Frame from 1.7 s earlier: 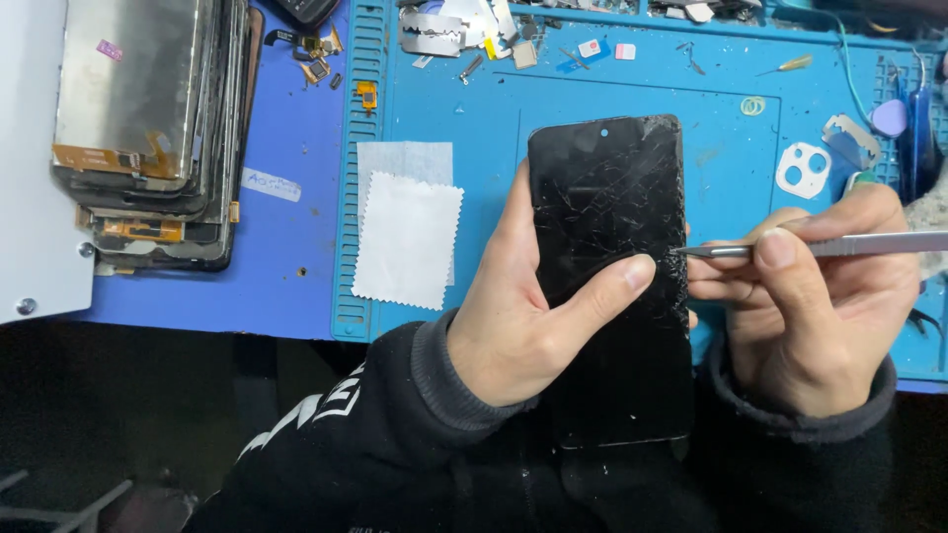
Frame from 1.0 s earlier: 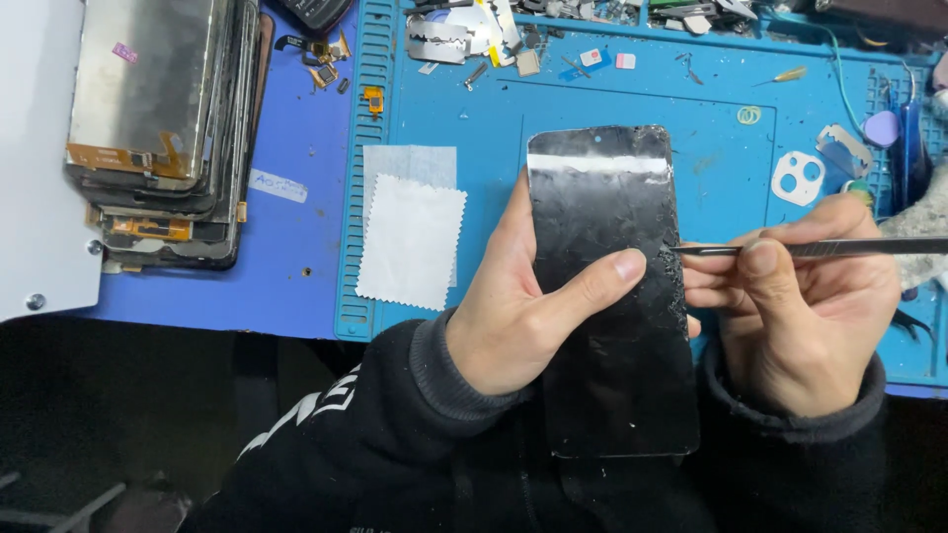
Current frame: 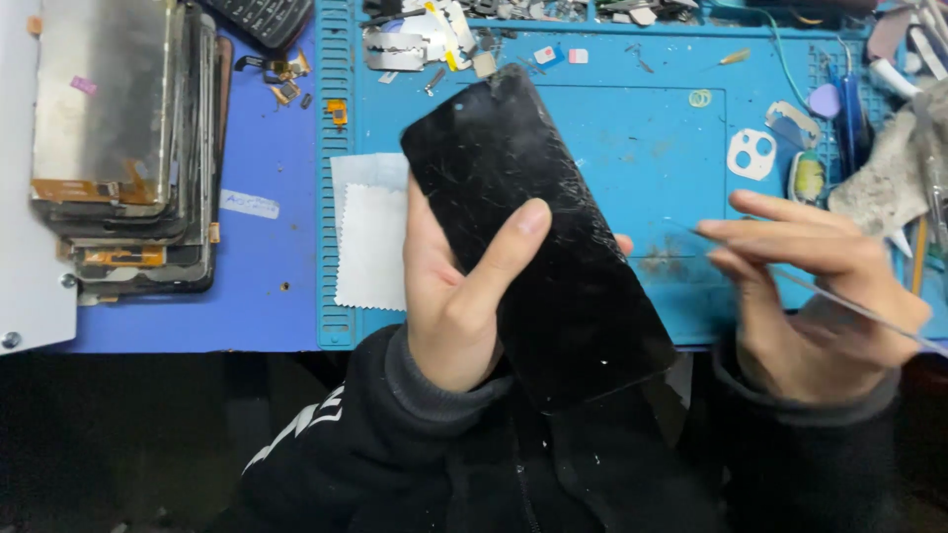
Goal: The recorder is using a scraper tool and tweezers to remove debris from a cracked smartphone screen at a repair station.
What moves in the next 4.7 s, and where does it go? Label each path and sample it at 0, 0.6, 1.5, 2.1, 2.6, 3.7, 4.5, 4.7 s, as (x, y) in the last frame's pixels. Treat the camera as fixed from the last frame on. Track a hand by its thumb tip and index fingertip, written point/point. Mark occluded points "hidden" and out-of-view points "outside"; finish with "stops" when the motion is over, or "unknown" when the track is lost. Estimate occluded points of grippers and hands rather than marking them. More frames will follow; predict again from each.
cracked black smartphone screen: (539, 240) (561, 248) (572, 261) (584, 277) (574, 278) (581, 251) stops
metal scalpel: (807, 286) (763, 324) (799, 328) (768, 328) (887, 298) (796, 218) (785, 238) (783, 238)
left hand: (543, 215)/(519, 111) (570, 224)/(535, 130) (579, 227)/(548, 115) (590, 240)/(566, 132) (580, 252)/(563, 140) (593, 240)/(567, 138) stops
right hand: (726, 228)/(762, 231) (669, 270)/(667, 239) (719, 255)/(702, 181) (697, 256)/(690, 184) (797, 249)/(766, 204) (774, 225)/(781, 226) (771, 226)/(779, 238) (769, 226)/(777, 242)

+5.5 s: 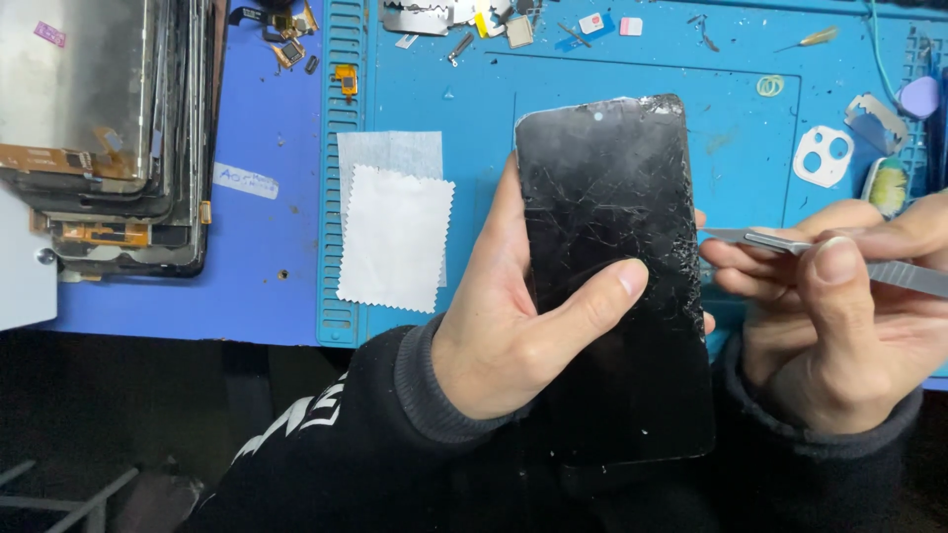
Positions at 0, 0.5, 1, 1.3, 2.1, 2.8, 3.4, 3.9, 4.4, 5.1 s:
cracked black smartphone screen: (616, 278) (616, 270) (623, 286) (640, 317) (591, 241) (595, 262) (597, 270) (615, 285) (627, 291) (621, 289)
metal scalpel: (855, 265) (847, 269) (851, 269) (843, 283) (761, 335) (803, 340) (860, 295) (887, 237) (892, 234) (869, 261)
left hand: (634, 273)/(612, 152) (643, 273)/(592, 126) (642, 282)/(615, 152) (651, 304)/(636, 162) (594, 237)/(559, 102) (610, 259)/(574, 128) (613, 266)/(580, 123) (631, 269)/(599, 144) (647, 283)/(619, 151) (639, 282)/(610, 150)
right hand: (840, 247)/(831, 257) (820, 243)/(829, 243) (814, 242)/(814, 250) (797, 256)/(827, 252) (712, 289)/(725, 261) (692, 284)/(696, 255) (720, 246)/(714, 218) (851, 226)/(861, 230) (861, 227)/(852, 228) (900, 248)/(841, 251)

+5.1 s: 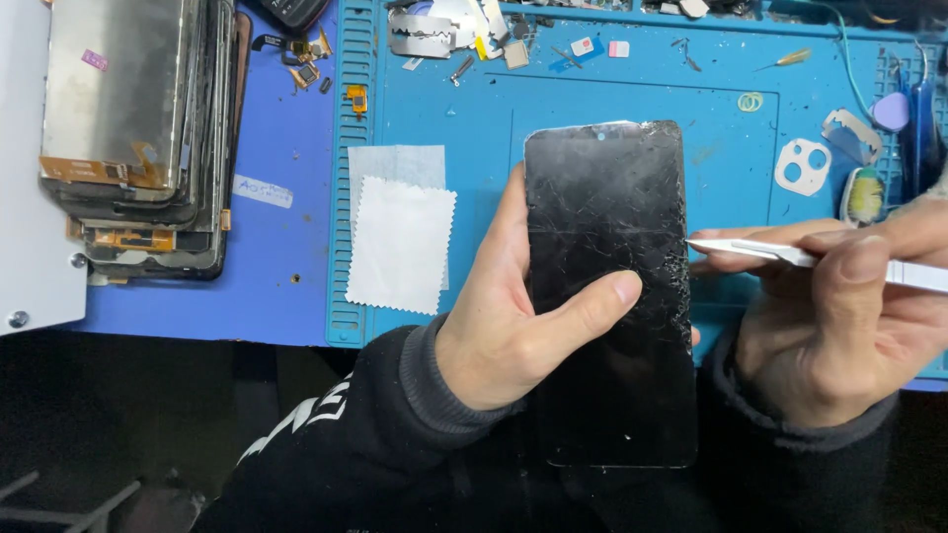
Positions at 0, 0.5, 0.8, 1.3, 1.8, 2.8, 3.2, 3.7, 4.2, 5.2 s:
cracked black smartphone screen: (610, 293) (610, 294) (608, 290) (615, 287) (621, 296) (630, 305) (626, 301) (618, 284) stops
metal scalpel: (844, 266) (841, 271) (830, 273) (826, 285) (829, 311) (829, 317) (828, 307) (838, 290) (865, 286) (835, 305)
left hand: (626, 285)/(597, 162) (627, 290)/(596, 167) (626, 288)/(590, 163) (631, 294)/(602, 157) (630, 305)/(607, 179) (639, 320)/(630, 207) (637, 314)/(628, 203) (642, 309)/(608, 167) (639, 307)/(600, 167) (635, 307)/(601, 171)
right hand: (870, 253)/(820, 258) (857, 264)/(818, 264) (833, 257)/(799, 256) (803, 253)/(781, 263) (804, 251)/(795, 234) (780, 255)/(773, 252) (780, 266)/(802, 254) (783, 271)/(823, 268) (836, 274)/(836, 264) (818, 279)/(827, 260)

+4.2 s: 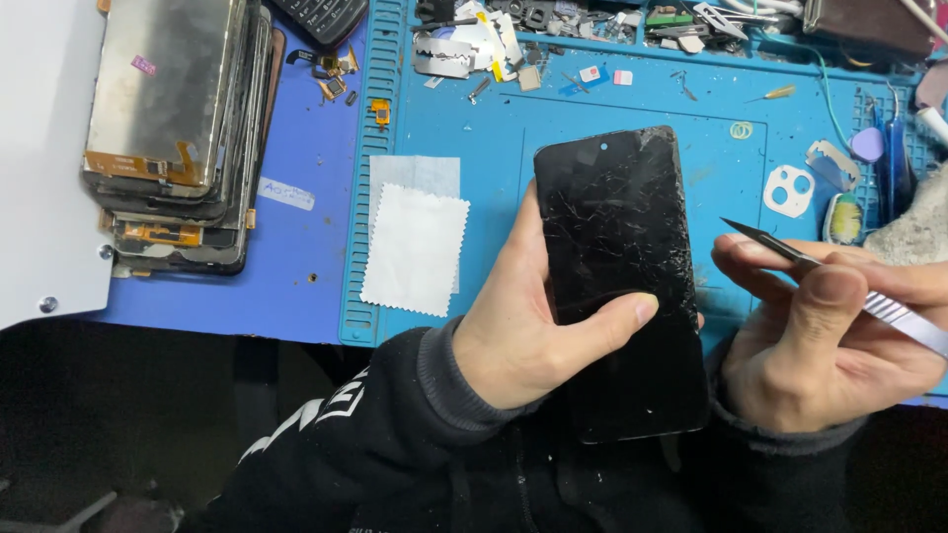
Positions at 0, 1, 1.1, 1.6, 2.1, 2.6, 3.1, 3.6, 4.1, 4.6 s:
metal scalpel: (853, 293) (826, 310) (823, 313) (820, 316) (815, 315) (818, 315) (813, 315) (820, 311) stops
right hand: (826, 281)/(826, 274) (810, 285)/(817, 270) (807, 285)/(821, 272) (802, 274)/(806, 279) (795, 274)/(794, 283) (802, 275)/(776, 285) (784, 263)/(788, 278) (809, 269)/(783, 276) (804, 270)/(779, 274) (798, 268)/(769, 275)

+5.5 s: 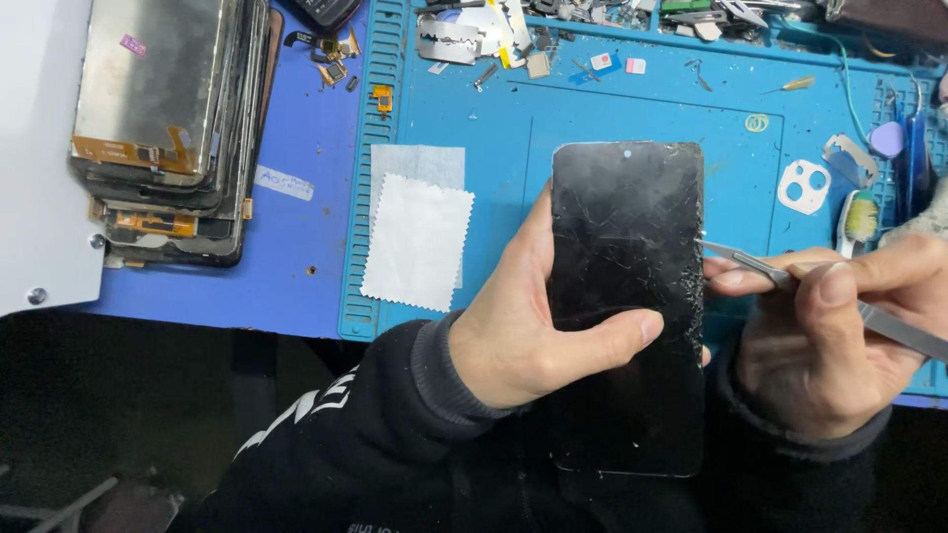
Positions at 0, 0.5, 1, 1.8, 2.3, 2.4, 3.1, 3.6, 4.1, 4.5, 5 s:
metal scalpel: (841, 303) (837, 301) (828, 311) (837, 304) (823, 307) (815, 312) (868, 301) (816, 359) (818, 367) (820, 374) (801, 356)
left hand: (650, 323)/(653, 175) (653, 332)/(639, 195) (656, 327)/(640, 182) (655, 320)/(624, 186) (651, 319)/(631, 186) (651, 318)/(629, 183) (655, 314)/(610, 165) (652, 314)/(623, 186) (655, 313)/(624, 184) (654, 307)/(622, 179) (648, 302)/(610, 175)
right hand: (839, 271)/(824, 282) (828, 273)/(821, 291) (799, 284)/(817, 290) (814, 282)/(819, 294) (792, 278)/(806, 296) (782, 279)/(804, 298) (923, 368)/(861, 293) (810, 310)/(739, 226) (785, 316)/(724, 226) (790, 317)/(725, 232) (708, 261)/(711, 241)

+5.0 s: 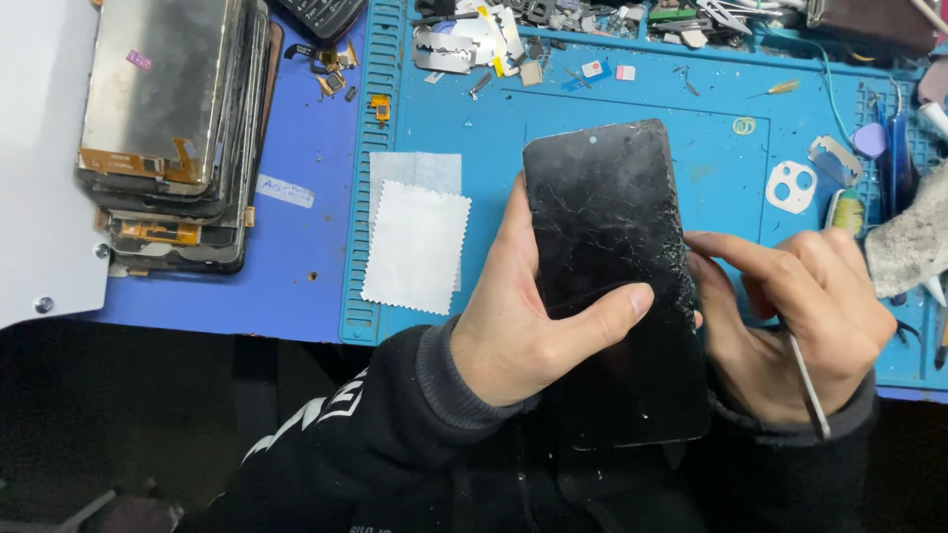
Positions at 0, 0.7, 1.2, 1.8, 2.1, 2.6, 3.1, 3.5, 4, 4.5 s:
cracked black smartphone screen: (616, 284) (626, 295) (633, 302) (646, 291) (645, 290) (642, 287) (634, 303) (636, 301) (637, 306) (633, 299)
metal scalpel: (794, 348) (887, 298) (906, 240) (863, 269) (860, 273) (851, 278) (836, 278) (834, 289) stops
left hand: (639, 297)/(599, 173) (647, 311)/(617, 183) (662, 311)/(651, 183) (672, 307)/(654, 177) (670, 306)/(658, 178) (675, 299)/(668, 170) (636, 247)/(654, 189) (636, 248)/(655, 183) (642, 256)/(661, 187) (635, 241)/(652, 182)
right hand: (701, 257)/(701, 237) (823, 247)/(862, 210) (855, 238)/(903, 233) (835, 239)/(864, 252) (836, 240)/(860, 251) (820, 235)/(859, 240) (790, 240)/(820, 255) (784, 250)/(826, 262) (794, 251)/(816, 269) (783, 249)/(819, 259)

